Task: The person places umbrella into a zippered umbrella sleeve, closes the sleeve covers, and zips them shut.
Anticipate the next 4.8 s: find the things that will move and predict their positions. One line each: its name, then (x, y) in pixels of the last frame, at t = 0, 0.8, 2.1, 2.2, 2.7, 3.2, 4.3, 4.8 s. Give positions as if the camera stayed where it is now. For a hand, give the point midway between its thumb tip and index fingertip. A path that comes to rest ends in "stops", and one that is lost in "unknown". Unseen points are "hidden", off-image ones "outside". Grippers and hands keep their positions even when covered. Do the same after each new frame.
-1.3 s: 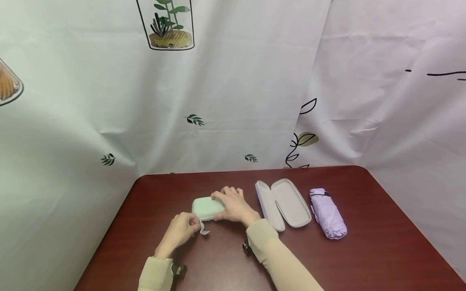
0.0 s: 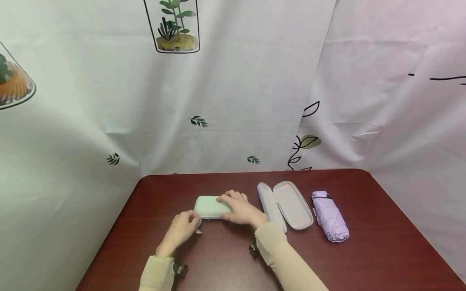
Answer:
left hand: (195, 223) (195, 209) (200, 198) (199, 197) (194, 188) (217, 183) (257, 197) (262, 200)
right hand: (215, 211) (214, 214) (209, 217) (210, 217) (230, 203) (266, 192) (322, 201) (327, 208)

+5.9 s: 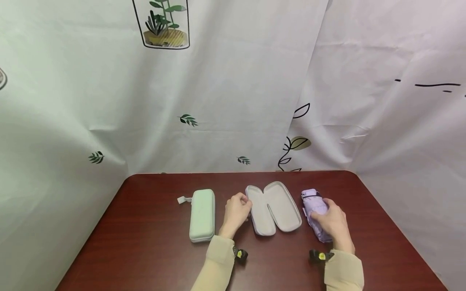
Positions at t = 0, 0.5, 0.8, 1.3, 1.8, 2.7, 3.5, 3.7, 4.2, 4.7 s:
folded lavender umbrella: (317, 214) (313, 205) (303, 200) (281, 205) (280, 207) (283, 210) stops
left hand: (246, 204) (246, 204) (246, 205) (246, 205) (247, 204) (248, 203) (250, 202) (250, 202) (254, 201) (261, 193)
right hand: (319, 209) (315, 199) (305, 196) (281, 200) (279, 200) (282, 205) (292, 199) (292, 201) stops

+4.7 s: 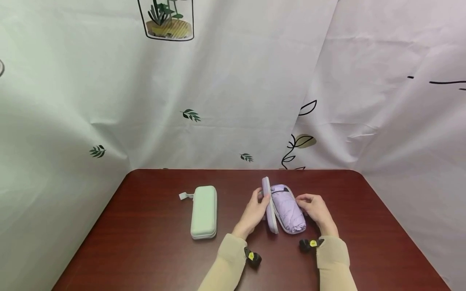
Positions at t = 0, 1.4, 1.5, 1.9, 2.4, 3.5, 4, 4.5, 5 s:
left hand: (264, 192) (286, 205) (286, 205) (287, 206) (287, 206) (271, 202) (268, 203) (268, 204) (268, 209)
right hand: (295, 203) (297, 202) (297, 202) (296, 201) (292, 199) (288, 206) (288, 206) (287, 209) (285, 210)

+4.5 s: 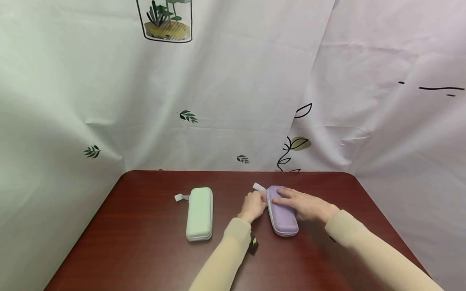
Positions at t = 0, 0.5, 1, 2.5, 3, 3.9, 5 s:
purple zippered umbrella case: (282, 210) (281, 210) (276, 209) (267, 207) (265, 209) stops
left hand: (264, 205) (264, 210) (258, 218) (243, 224) (239, 227) (236, 221) (238, 227)
right hand: (283, 210) (281, 211) (277, 211) (267, 210) (264, 212) stops

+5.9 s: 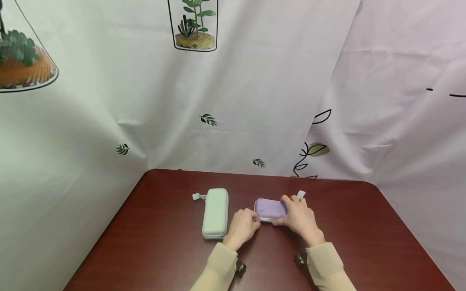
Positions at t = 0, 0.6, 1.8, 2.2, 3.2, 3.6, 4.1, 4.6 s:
purple zippered umbrella case: (277, 212) (278, 211) (276, 213) (273, 213) (274, 216) (275, 216) (274, 216) (271, 221)

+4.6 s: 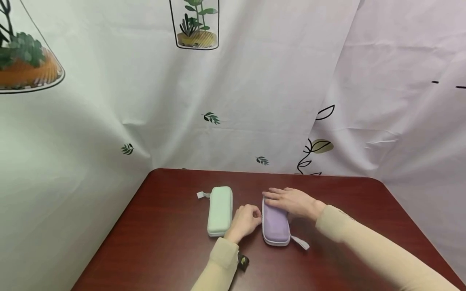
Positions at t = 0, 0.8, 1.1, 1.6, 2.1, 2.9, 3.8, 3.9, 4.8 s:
purple zippered umbrella case: (276, 218) (274, 218) (273, 218) (275, 214) (274, 210) (276, 209) (278, 209) (277, 208) (281, 214)
left hand: (258, 222) (254, 224) (251, 228) (247, 231) (252, 230) (256, 226) (255, 217) (255, 216) (267, 205)
right hand: (274, 215) (275, 215) (276, 215) (280, 213) (281, 212) (281, 217) (284, 218) (284, 218) (281, 220)

